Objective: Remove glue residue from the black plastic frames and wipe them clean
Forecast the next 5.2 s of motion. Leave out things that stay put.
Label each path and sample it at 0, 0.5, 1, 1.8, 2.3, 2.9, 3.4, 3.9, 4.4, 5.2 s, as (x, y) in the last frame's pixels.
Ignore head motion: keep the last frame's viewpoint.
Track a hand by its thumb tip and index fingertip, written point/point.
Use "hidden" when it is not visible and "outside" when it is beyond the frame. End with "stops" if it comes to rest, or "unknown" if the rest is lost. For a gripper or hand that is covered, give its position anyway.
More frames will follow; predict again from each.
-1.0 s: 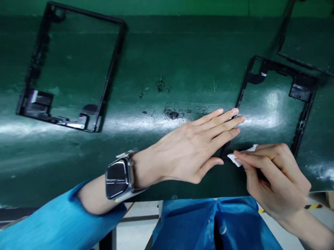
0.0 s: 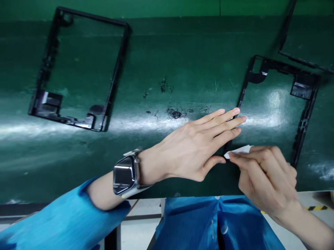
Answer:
small white wiping cloth: (237, 151) (238, 146) (238, 147) (238, 146) (240, 141) (240, 144) (236, 151) (236, 151) (237, 148) (253, 151)
left hand: (225, 156)/(243, 132) (225, 157)/(244, 132) (221, 151)/(244, 133) (224, 146)/(243, 133) (224, 145)/(245, 133) (224, 146)/(245, 134) (227, 149)/(246, 135) stops
right hand: (240, 156)/(232, 157) (240, 157)/(232, 157) (243, 153)/(234, 157) (240, 152)/(233, 154) (245, 146)/(236, 150) (245, 150)/(236, 154) (241, 155)/(233, 161) (239, 157)/(231, 160) (240, 162)/(232, 160) (260, 163)/(246, 157)

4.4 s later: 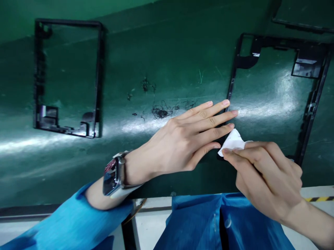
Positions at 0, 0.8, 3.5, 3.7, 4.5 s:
black plastic frame: (272, 101) (273, 104) (275, 131) (271, 137) (272, 145)
small white wiping cloth: (232, 143) (250, 145) hidden (282, 138) (253, 66)
left hand: (220, 144)/(241, 128) (220, 146)/(236, 128) (223, 144)/(230, 131) (220, 138)/(228, 128) (235, 143)/(238, 106)
right hand: (235, 158)/(227, 157) (260, 158)/(241, 153) unknown

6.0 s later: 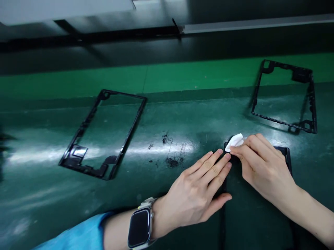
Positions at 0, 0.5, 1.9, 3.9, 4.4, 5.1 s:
black plastic frame: (258, 203) (259, 200) (259, 193) (266, 217) (247, 187) (244, 187)
small white wiping cloth: (235, 142) (235, 137) (228, 173) (314, 245) (328, 246) outside
left hand: (230, 195)/(231, 164) (231, 196)/(230, 163) (223, 161)/(233, 137) (235, 209)/(240, 200) outside outside
right hand: (242, 148)/(233, 152) (239, 145)/(233, 148) (230, 179)/(234, 185) outside outside outside

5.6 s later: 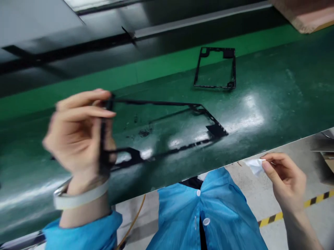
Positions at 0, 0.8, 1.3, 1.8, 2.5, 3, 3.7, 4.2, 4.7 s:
black plastic frame: (159, 132) (199, 120) (203, 121) (213, 129) (207, 145) (217, 139) (230, 131) (218, 139) (217, 138)
small white wiping cloth: (256, 166) (258, 164) (237, 143) (228, 176) (230, 162) (236, 159) (242, 154) hidden hidden
left hand: (112, 116)/(120, 110) (230, 163)/(232, 156) (120, 136)/(128, 141) (190, 142)/(185, 126) (183, 153)/(187, 158) (195, 160)/(200, 164) (182, 164)/(176, 139) (189, 136)/(190, 112) (212, 183)/(207, 169)
right hand: (261, 161)/(262, 159) (262, 156)/(256, 153) (241, 136)/(232, 123) (237, 172)/(227, 158) (241, 161)/(233, 153) unknown

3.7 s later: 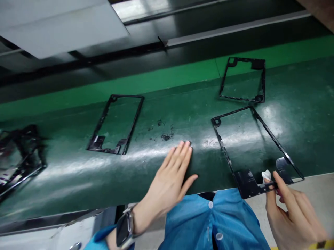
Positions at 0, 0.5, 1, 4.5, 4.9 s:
black plastic frame: (254, 149) (239, 155) (237, 153) (232, 153) (230, 152)
small white wiping cloth: (267, 177) hidden hidden (226, 188) (225, 172)
left hand: (198, 175)/(196, 149) (210, 148)/(213, 124) (231, 205)/(226, 187) (221, 194)/(222, 194) (214, 177)/(207, 154)

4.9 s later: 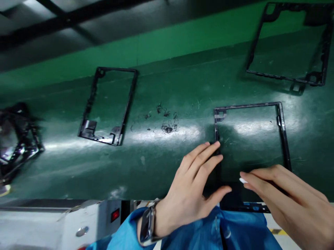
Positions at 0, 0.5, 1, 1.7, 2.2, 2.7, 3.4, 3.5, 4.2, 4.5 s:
small white wiping cloth: (243, 181) (220, 164) (217, 168) (220, 170) (221, 165) (219, 165) (221, 168) (220, 168) (221, 164) (220, 163)
left hand: (230, 188)/(222, 158) (226, 184)/(221, 144) (227, 184)/(220, 144) (228, 184)/(220, 144) (229, 185)/(221, 144) stops
right hand: (266, 193)/(242, 181) (237, 169)/(223, 167) (230, 171)/(225, 176) (230, 172)/(223, 169) (232, 171)/(223, 167) (231, 171)/(223, 165) (234, 173)/(223, 168) (234, 173)/(224, 168) stops

